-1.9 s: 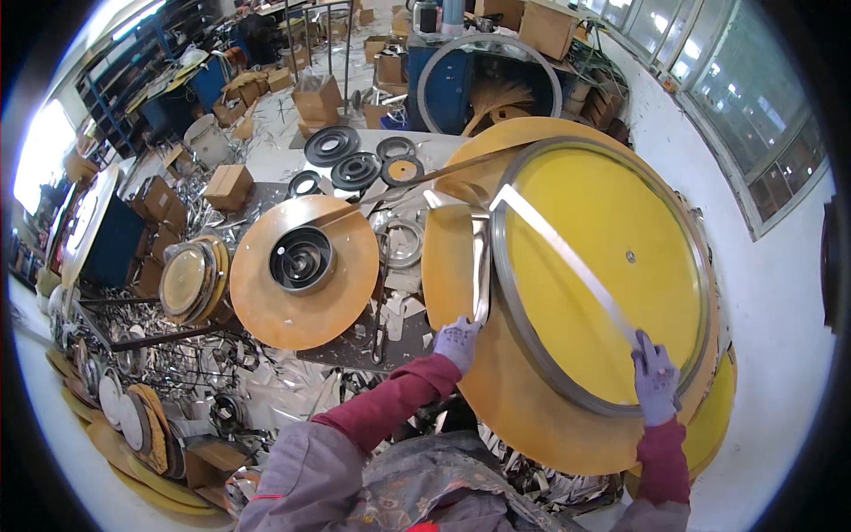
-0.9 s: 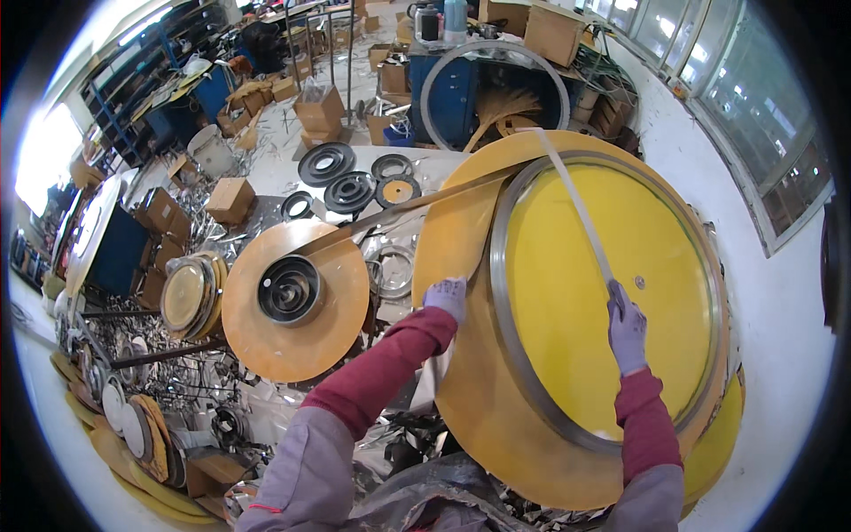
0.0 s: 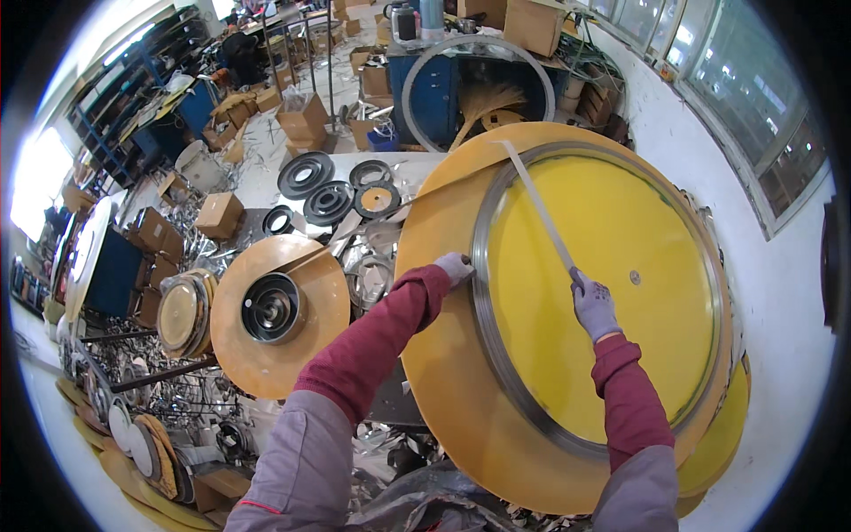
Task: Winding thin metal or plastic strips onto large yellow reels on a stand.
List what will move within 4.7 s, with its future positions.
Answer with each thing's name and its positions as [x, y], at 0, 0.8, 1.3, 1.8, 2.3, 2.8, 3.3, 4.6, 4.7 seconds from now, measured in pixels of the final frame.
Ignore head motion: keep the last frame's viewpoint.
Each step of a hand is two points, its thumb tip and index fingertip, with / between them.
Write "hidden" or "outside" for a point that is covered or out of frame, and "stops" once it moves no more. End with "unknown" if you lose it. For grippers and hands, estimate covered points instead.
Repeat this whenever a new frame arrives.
flat metal bar with hooked end: [545, 215] [521, 258] [542, 371] [555, 240] [551, 205] [534, 239] [596, 366] [486, 402] [483, 392]
long thin metal strip: [406, 206] [379, 217] [370, 222] [386, 213] [397, 213] [381, 205] stops
bunch of scrap metal strips: hidden hidden hidden hidden hidden hidden [468, 425] [291, 501] [285, 511]
left hand: [473, 273]/[468, 267] [387, 315]/[379, 305] [458, 380]/[462, 352] [456, 346]/[455, 323] [475, 249]/[468, 244] [411, 445]/[424, 443] [459, 436]/[441, 404] [276, 510]/[270, 499] [270, 513]/[265, 503]
right hand: [577, 287]/[575, 272] [582, 353]/[579, 337] [657, 464]/[661, 439] [612, 332]/[615, 307] [585, 273]/[586, 260] [587, 308]/[586, 294] [596, 493]/[603, 476] [523, 520]/[531, 500] [525, 518]/[531, 499]

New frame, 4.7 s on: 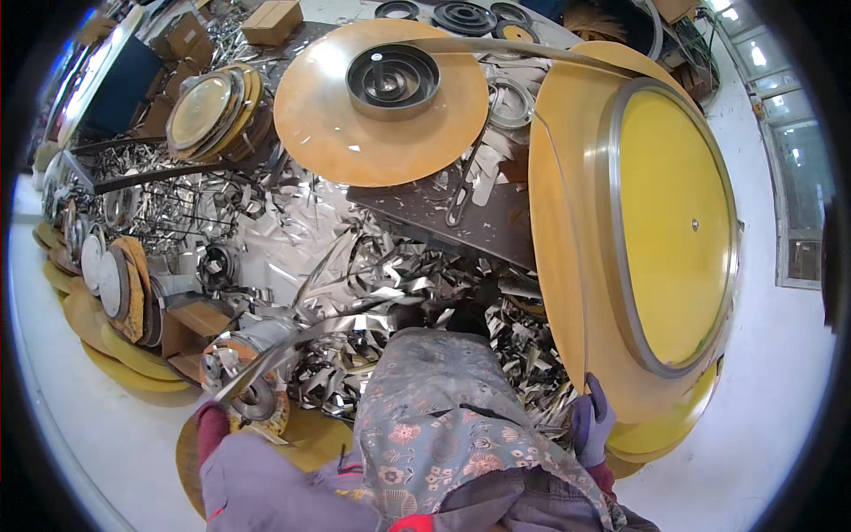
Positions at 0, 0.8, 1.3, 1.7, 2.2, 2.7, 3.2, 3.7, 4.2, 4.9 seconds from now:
flat metal bar with hooked end: [581, 253] [550, 295] [422, 303] [722, 380] [677, 410] [598, 411] [662, 200] [638, 249] [609, 298] [647, 462]
long thin metal strip: [512, 47] [512, 47] [512, 47] [512, 47] [511, 16] [533, 50] [508, 46] [501, 53] [524, 52] [524, 48]
bunch of scrap metal strips: [273, 356] [161, 130] [47, 173] hidden hidden hidden hidden hidden hidden hidden
right hand: [586, 399]/[590, 381] [576, 406]/[583, 390] [536, 396]/[545, 369] [682, 414]/[682, 417] [644, 466]/[648, 465] [582, 512]/[590, 507] [673, 303]/[680, 284] [565, 508]/[560, 501] [597, 393]/[592, 385] [586, 531]/[581, 530]

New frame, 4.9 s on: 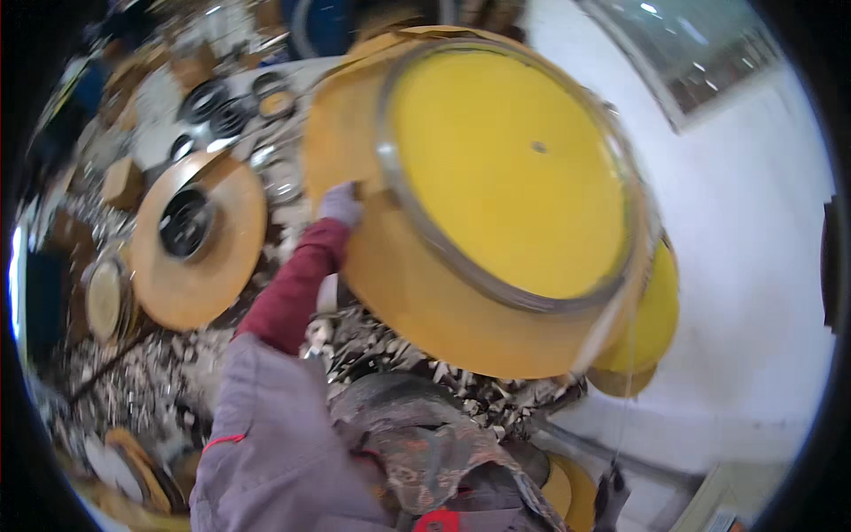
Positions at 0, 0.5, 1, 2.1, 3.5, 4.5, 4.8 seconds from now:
flat metal bar with hooked end: [630, 379] [625, 322] [657, 322] [560, 61] [591, 105] [470, 76] [509, 87]
large yellow reel on orange disc: [513, 170] [503, 170] [512, 170] [492, 166] [492, 166] [500, 160] [504, 162]
small orange reel with dark hub: [189, 225] [189, 225] [189, 225] [185, 238] [175, 241] [186, 235] [186, 235]
long thin metal strip: [295, 102] [288, 102] [286, 91] [227, 124] [231, 174] [294, 117] [289, 105]
left hand: [360, 197]/[357, 191] [349, 219]/[351, 209] [373, 225]/[376, 216] [205, 182]/[171, 165] [197, 207]/[179, 176] [352, 179]/[339, 132] [330, 189]/[303, 148]
right hand: [611, 472]/[607, 472] [620, 385]/[625, 376] [636, 437]/[643, 426] [609, 172]/[604, 171] [597, 149]/[596, 153] [541, 128]/[541, 125] [553, 132]/[555, 126]

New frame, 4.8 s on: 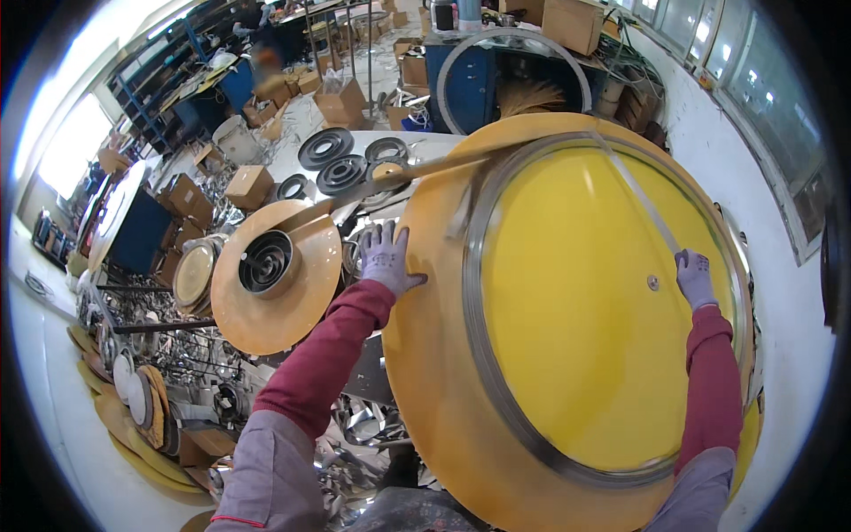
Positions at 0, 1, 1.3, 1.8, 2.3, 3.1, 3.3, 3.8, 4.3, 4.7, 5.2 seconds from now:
flat metal bar with hooked end: [642, 197] outside [554, 427] [593, 275] [672, 472] [697, 459] [681, 492] [679, 488] [677, 483] outside [541, 524]
large yellow reel on orange disc: [612, 298] [610, 302] [608, 312] [610, 299] [629, 311] [630, 316] [632, 321] [631, 318] [627, 314] [614, 315] [609, 311]
long thin metal strip: [406, 174] [234, 211] [355, 193] [369, 189] [409, 179] [409, 179] [409, 179] [409, 179] [409, 179] [361, 196] [381, 188]
left hand: [420, 277]/[402, 227] [446, 362]/[444, 349] [444, 367]/[440, 353] [458, 356]/[453, 332] [467, 338]/[460, 303] [467, 409]/[463, 369] [449, 401]/[446, 365] [459, 385]/[454, 344] [469, 379]/[462, 336] [386, 442]/[409, 438] [451, 342]/[447, 306]
right hand: [680, 259]/[684, 252] [522, 462]/[554, 467] outside [604, 420]/[614, 393] [632, 508]/[624, 508] [632, 524]/[646, 517] [640, 531]/[646, 524] outside/[604, 531] outside outside outside

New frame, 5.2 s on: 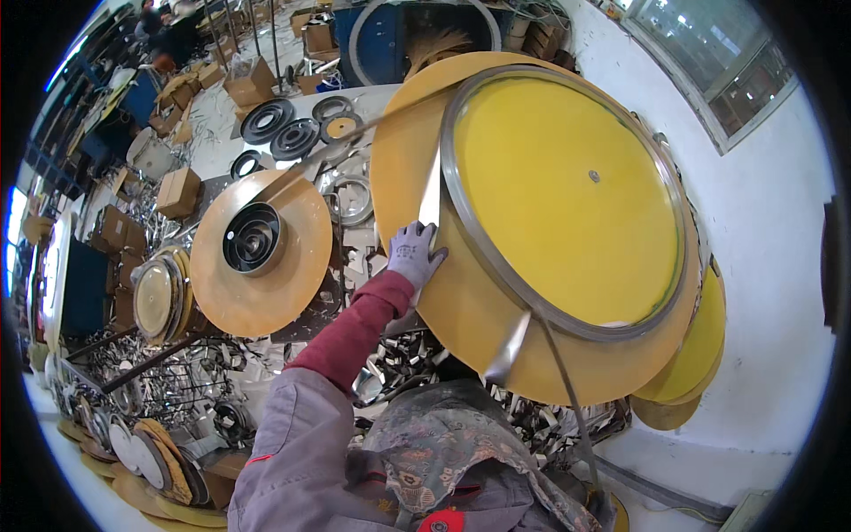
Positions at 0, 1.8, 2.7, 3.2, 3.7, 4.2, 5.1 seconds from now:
flat metal bar with hooked end: [572, 399] hidden [682, 325] [670, 331] [658, 337] [646, 342] hidden
large yellow reel on orange disc: [569, 197] [581, 202] [591, 204] stops
long thin metal strip: [352, 136] [386, 123] stops
left hand: [444, 257]/[430, 228] [468, 288]/[452, 254] [477, 301]/[460, 271] [446, 279]/[429, 252] [455, 271]/[443, 241] [462, 291]/[449, 262] [436, 276]/[424, 247]
right hand: [584, 475]/[590, 467] [629, 393]/[625, 390] [636, 385]/[642, 376] [648, 385]/[637, 380] [626, 400]/[618, 397] [629, 385]/[624, 380] [641, 396]/[633, 396]

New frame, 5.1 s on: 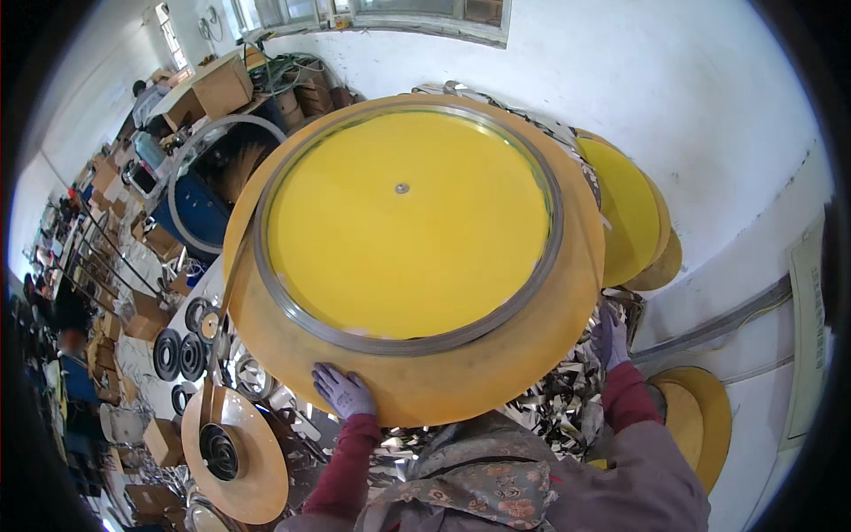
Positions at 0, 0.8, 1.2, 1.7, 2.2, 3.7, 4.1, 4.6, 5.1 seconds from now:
flat metal bar with hooked end: hidden hidden [576, 258] hidden hidden [342, 269] [342, 158] [525, 128] [597, 325]
large yellow reel on orange disc: [406, 221] [409, 223] [409, 222] [408, 220] [396, 225] [389, 227] [380, 226] [390, 224] [381, 239]
long thin metal strip: [227, 293] [227, 293] [227, 293] [227, 293] [227, 293] [230, 340] [211, 321] [241, 317] [202, 343]
left hand: [349, 375]/[323, 364] [365, 360]/[336, 346] unknown
right hand: [605, 305]/[600, 311] [604, 325]/[598, 332] [584, 324]/[579, 321] [583, 337]/[576, 337] [597, 315]/[601, 299] [449, 237]/[415, 224] [394, 165]/[392, 156] [537, 179]/[538, 168] [577, 330]/[578, 298]

